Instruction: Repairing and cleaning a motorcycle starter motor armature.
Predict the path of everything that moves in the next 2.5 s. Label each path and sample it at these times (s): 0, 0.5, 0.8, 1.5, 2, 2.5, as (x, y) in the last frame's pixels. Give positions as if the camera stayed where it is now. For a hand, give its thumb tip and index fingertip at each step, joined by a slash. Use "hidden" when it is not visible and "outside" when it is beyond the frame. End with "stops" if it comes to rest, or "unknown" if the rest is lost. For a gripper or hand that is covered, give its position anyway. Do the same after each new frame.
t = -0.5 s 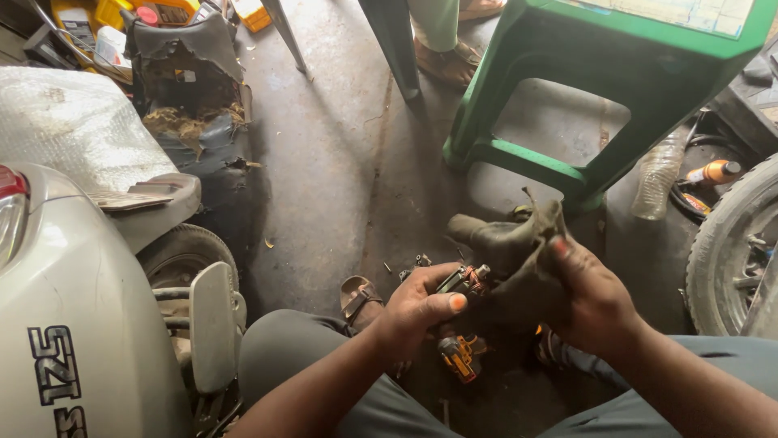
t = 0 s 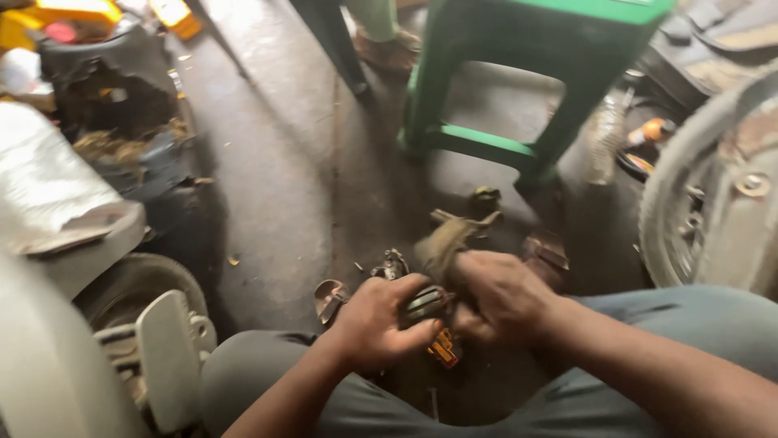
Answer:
starter motor armature: (424, 303) (431, 300) (421, 293) (398, 292) (413, 292) (428, 298)
dirty olive cleaning rag: (447, 246) (445, 265) (442, 254) (425, 269) (424, 253) (463, 315)
left hand: (438, 326)/(435, 301) (431, 324)/(433, 278) (429, 314)/(423, 286) (404, 314)/(413, 266) (421, 309)/(422, 302) (425, 321)/(423, 275)
right hand: (462, 299)/(454, 271) (453, 288)/(445, 283) (447, 292)/(435, 279) (431, 290)/(437, 292) (446, 294)/(441, 280) (450, 274)/(446, 295)

